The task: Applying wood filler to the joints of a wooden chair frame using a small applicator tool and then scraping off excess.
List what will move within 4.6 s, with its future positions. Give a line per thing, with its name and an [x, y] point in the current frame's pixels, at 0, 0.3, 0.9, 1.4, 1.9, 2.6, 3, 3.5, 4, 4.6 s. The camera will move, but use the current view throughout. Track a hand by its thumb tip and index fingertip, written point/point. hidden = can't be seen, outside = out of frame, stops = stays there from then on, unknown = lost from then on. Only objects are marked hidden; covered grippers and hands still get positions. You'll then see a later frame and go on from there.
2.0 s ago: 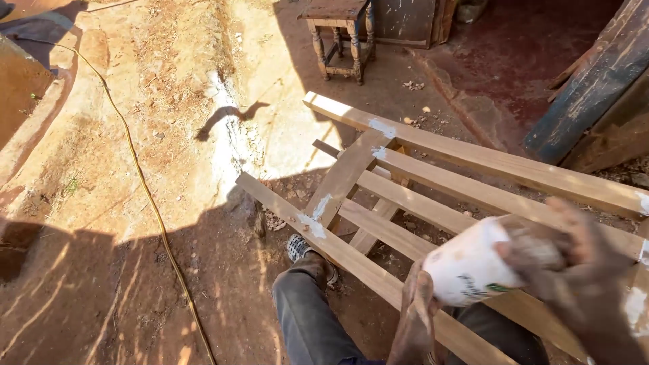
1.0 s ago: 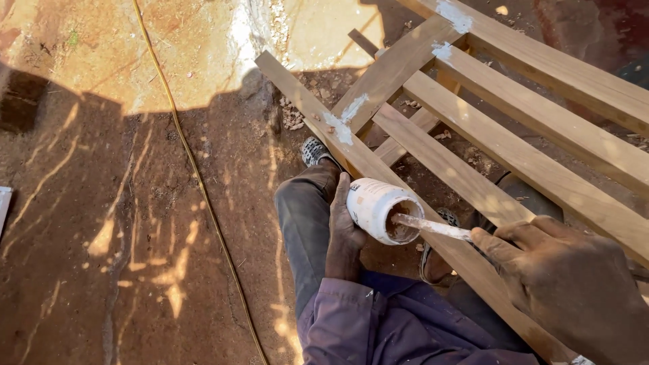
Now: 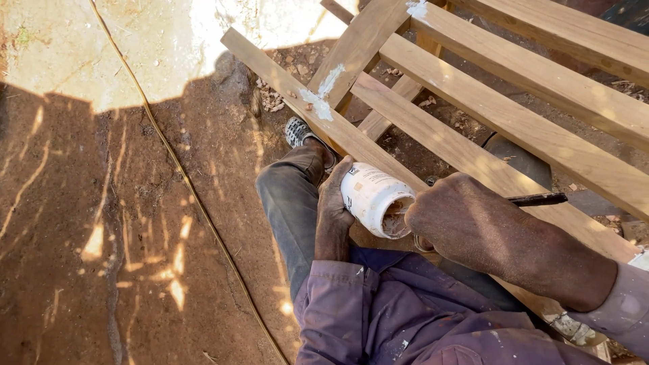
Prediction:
white plastic jar of wood filler: [378, 201] [381, 202] [367, 195] [342, 66] [345, 60] [349, 60] [351, 58] [351, 54] [353, 53] [347, 55]
long thin metal applicator blade: [477, 206] [493, 200] [553, 178] outside outside outside outside outside outside outside
left hand: [352, 159]/[354, 164] [352, 159]/[355, 164] [338, 148]/[354, 155] [312, 28]/[331, 36] [313, 22]/[331, 29] [315, 24]/[330, 32] [316, 23]/[327, 31] stops
right hand: [440, 221]/[436, 234] [460, 219]/[465, 235] [566, 187]/[546, 173] outside outside outside outside outside outside outside

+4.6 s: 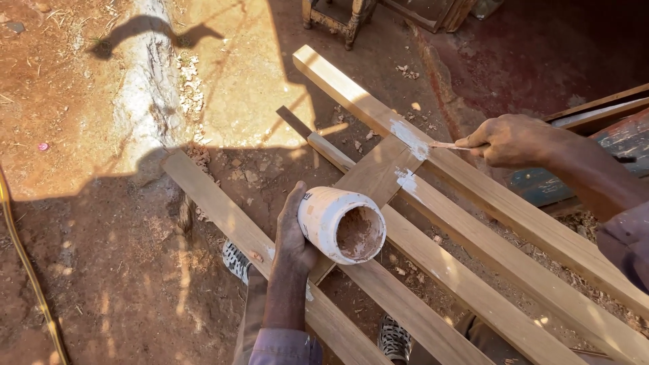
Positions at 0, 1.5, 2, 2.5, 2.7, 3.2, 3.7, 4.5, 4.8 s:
long thin metal applicator blade: [497, 150] [467, 169] [459, 178] [454, 167] [457, 168] [470, 141] [477, 145] [450, 163] [457, 164]
right hand: [476, 153]/[452, 149] [440, 170]/[432, 178] [431, 180]/[424, 189] [434, 168]/[427, 172] [431, 168]/[437, 183] [444, 147]/[428, 149] [448, 155]/[444, 160] [430, 171]/[418, 164] [435, 164]/[423, 166]

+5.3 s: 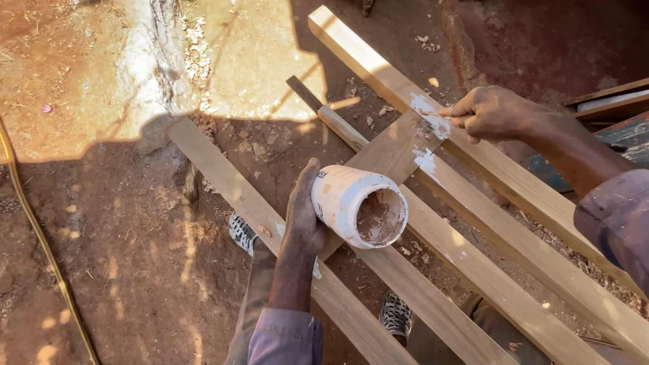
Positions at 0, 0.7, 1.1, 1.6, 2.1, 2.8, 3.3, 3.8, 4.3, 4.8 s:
white plastic jar of wood filler: [359, 207] [355, 207] [354, 205] [358, 208] [357, 209] [361, 216] [356, 213] [350, 209] [345, 206] [345, 209]
long thin metal applicator blade: [482, 117] [494, 114] [479, 109] [482, 96] [481, 90] [487, 81] [440, 87] [449, 101] [487, 92] [450, 80]
right hand: [452, 126]/[437, 121] [465, 121]/[448, 123] [454, 123]/[451, 137] [458, 111]/[446, 128] [457, 110]/[454, 121] [442, 120]/[456, 118] [403, 128]/[404, 123] [410, 107]/[422, 97] [433, 106]/[463, 117] [410, 108]/[420, 114]

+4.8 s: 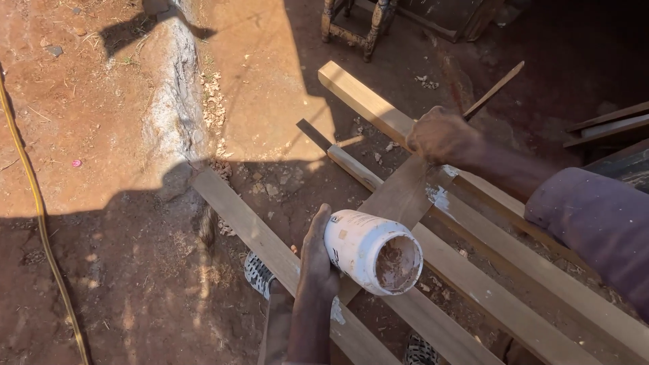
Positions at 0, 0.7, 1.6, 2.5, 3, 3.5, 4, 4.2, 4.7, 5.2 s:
white plastic jar of wood filler: [372, 251] [354, 242] stops
long thin metal applicator blade: [461, 122] [517, 200] [516, 200] [492, 225] [491, 222] [506, 225] [514, 209] [495, 212] [508, 198] [513, 195]
left hand: [328, 203]/[344, 221] [307, 209]/[317, 214] [309, 207]/[325, 211] [310, 202]/[328, 218] [306, 202]/[327, 217] [309, 208]/[323, 212] [307, 203]/[326, 216] [308, 202]/[329, 215] [307, 207]/[320, 211] [307, 205]/[328, 219]
right hand: [426, 149]/[435, 154] [481, 196]/[461, 184] [475, 194]/[456, 187] [469, 228]/[467, 228] [461, 218]/[463, 228] [474, 211]/[446, 197] [472, 205]/[454, 202] [452, 207]/[433, 200] [471, 195]/[441, 195] [466, 196]/[454, 201]

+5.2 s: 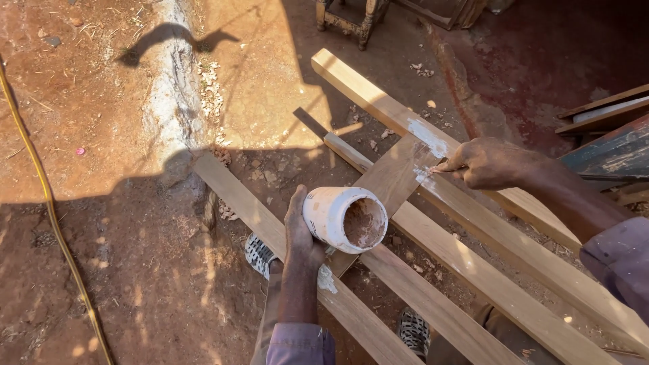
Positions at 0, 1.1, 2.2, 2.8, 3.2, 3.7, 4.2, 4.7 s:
white plastic jar of wood filler: [345, 218] [314, 213] [304, 211] [317, 208] [315, 208] [313, 208] [329, 205] [314, 214]
long thin metal applicator blade: [492, 172] [485, 231] [425, 258] [415, 246] [405, 231] [444, 245] [413, 251] [444, 264]
left hand: [301, 184]/[322, 197] [268, 194]/[280, 196] [246, 203]/[271, 199] [254, 200]/[280, 192] [251, 202]/[275, 194] [243, 206]/[275, 197] [258, 205]/[286, 191] [249, 205]/[277, 202]
right hand: [449, 174]/[439, 179] [477, 234]/[442, 217] [406, 269]/[403, 275] [401, 249]/[403, 265] [390, 247]/[393, 259] [444, 245]/[416, 251] [408, 259]/[379, 250] [431, 274]/[406, 269]

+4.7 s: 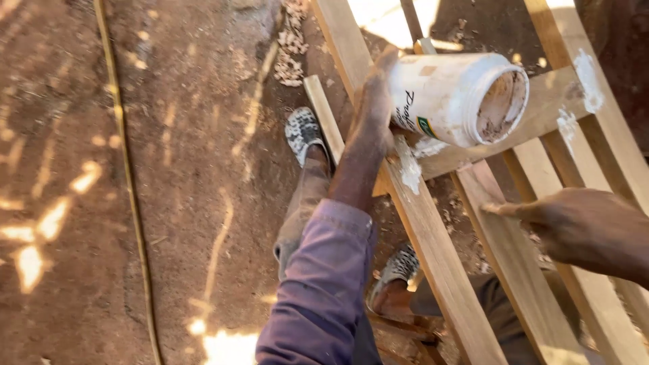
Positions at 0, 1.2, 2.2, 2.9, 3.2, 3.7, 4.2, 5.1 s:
white plastic jar of wood filler: [458, 98] [409, 281] [414, 305] [416, 305] [401, 294] [389, 216] [397, 147] [389, 149]
long thin metal applicator blade: [548, 218] outside outside outside outside [586, 280] [545, 215] [571, 185]
left hand: [393, 51]/[415, 67] [341, 295]/[372, 224] [386, 272]/[412, 251] [394, 263]/[417, 248] [372, 256]/[392, 237] [349, 171]/[380, 161] [351, 98]/[383, 92] [345, 107]/[363, 95]
right hand: [527, 221]/[491, 207] outside outside outside outside [585, 271]/[565, 233] [519, 207]/[504, 176] [573, 200]/[555, 202]

